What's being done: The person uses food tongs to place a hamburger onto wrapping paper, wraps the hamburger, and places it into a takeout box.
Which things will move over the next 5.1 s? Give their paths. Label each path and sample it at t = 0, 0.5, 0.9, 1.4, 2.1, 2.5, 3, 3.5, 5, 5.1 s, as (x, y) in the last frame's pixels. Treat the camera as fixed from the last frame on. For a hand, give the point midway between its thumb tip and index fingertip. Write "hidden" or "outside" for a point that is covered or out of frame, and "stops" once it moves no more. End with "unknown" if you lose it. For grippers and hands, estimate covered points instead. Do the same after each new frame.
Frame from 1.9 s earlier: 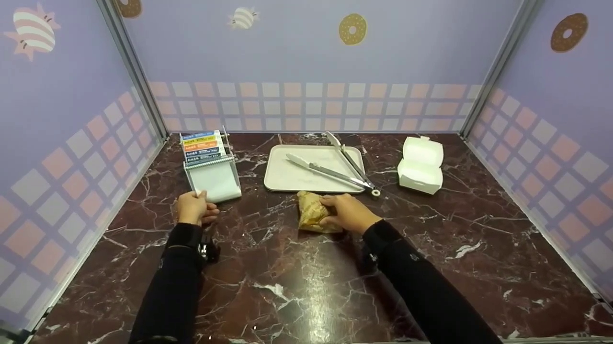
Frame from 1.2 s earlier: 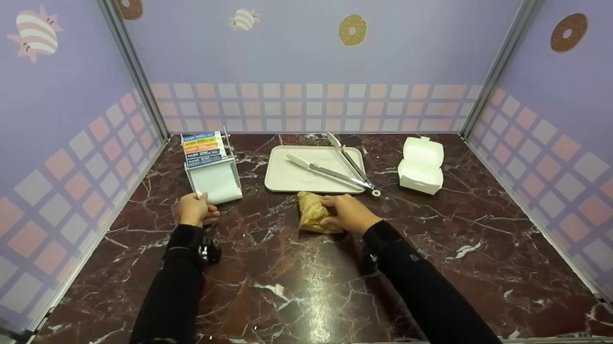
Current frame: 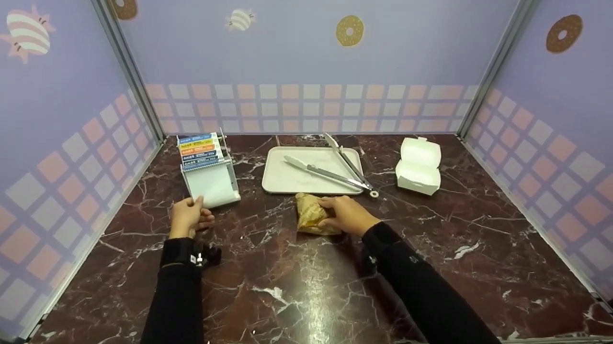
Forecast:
left hand: (202, 197) (200, 198) (200, 198) (200, 198) (200, 199) (201, 199) (201, 199) (200, 199) (178, 172) (178, 171)

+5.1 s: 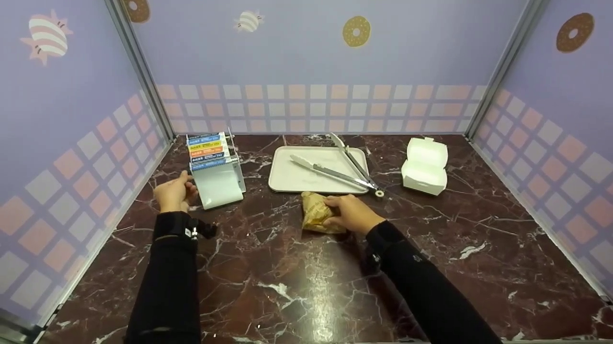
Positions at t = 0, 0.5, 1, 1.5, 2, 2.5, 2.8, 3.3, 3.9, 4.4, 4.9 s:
blue label sticker: (209, 163) (209, 163) (211, 163) (217, 151) (292, 153) (333, 173) (334, 177) (335, 184) (337, 186) (353, 180) (339, 201)
left hand: (187, 170) (196, 165) (198, 159) (206, 144) (289, 162) (321, 194) (321, 196) (321, 198) (321, 198) (319, 202) (321, 208)
right hand: (319, 209) (320, 208) (320, 208) (320, 208) (320, 208) (317, 207) (321, 205) (333, 177) (333, 183) (348, 174) (338, 197)

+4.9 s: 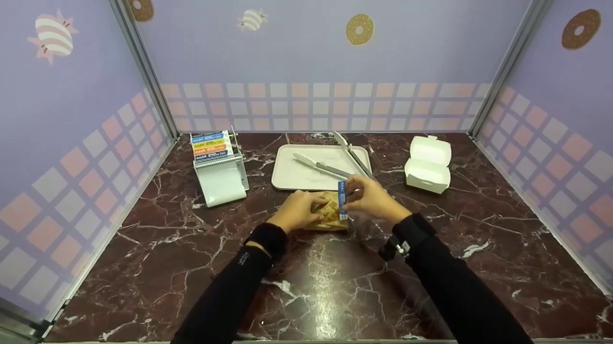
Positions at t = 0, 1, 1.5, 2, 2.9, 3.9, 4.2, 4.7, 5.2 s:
right hand: (341, 195) (336, 203) (335, 202) (335, 202) (337, 203) (331, 201) (331, 202) (333, 198) (332, 194)

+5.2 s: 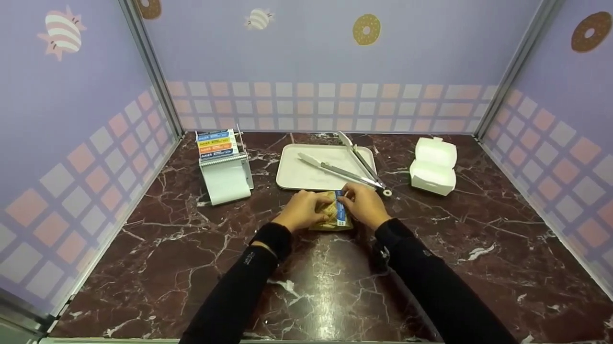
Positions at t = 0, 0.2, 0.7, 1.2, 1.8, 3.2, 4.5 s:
hamburger wrapped in brown paper: (330, 210) (330, 211) (331, 211) (330, 212) (328, 215) (298, 218) (288, 218)
blue label sticker: (341, 208) (341, 209) (340, 211) (340, 211) (337, 215) (304, 214) (294, 213)
left hand: (328, 206) (328, 206) (328, 206) (328, 207) (323, 208) (287, 222) (277, 220)
right hand: (337, 194) (336, 194) (335, 186) (336, 182) (326, 209) (440, 158) unknown

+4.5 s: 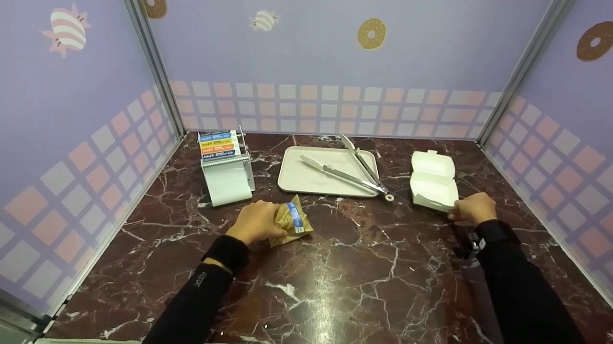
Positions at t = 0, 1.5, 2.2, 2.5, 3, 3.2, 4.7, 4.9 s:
hamburger wrapped in brown paper: (289, 221) (289, 220) (285, 216) (283, 215) (281, 214) (280, 214) (347, 231) (348, 236)
blue label sticker: (295, 216) (294, 214) (289, 205) (285, 200) (282, 200) (281, 200) (347, 212) (346, 218)
left hand: (278, 223) (277, 223) (281, 215) (275, 209) (275, 208) (276, 210) (331, 221) (329, 229)

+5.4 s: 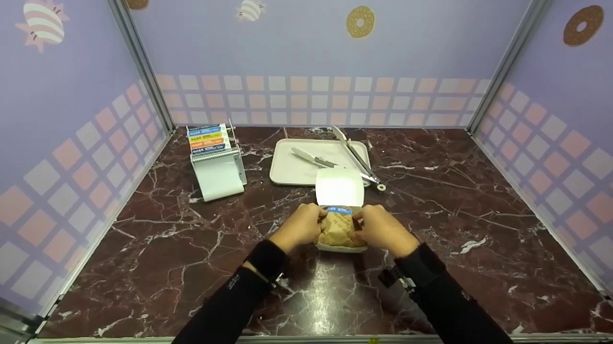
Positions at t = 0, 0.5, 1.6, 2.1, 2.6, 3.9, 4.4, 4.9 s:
white clamshell takeout box: (340, 208) (341, 209) (343, 209) (341, 209) (333, 204) (333, 205) (331, 200) (332, 198)
left hand: (319, 222) (322, 223) (325, 226) (323, 224) (317, 221) (308, 180) (302, 173) (300, 167)
right hand: (349, 226) (349, 223) (350, 223) (345, 224) (339, 219) (350, 179) (349, 175) (354, 170)

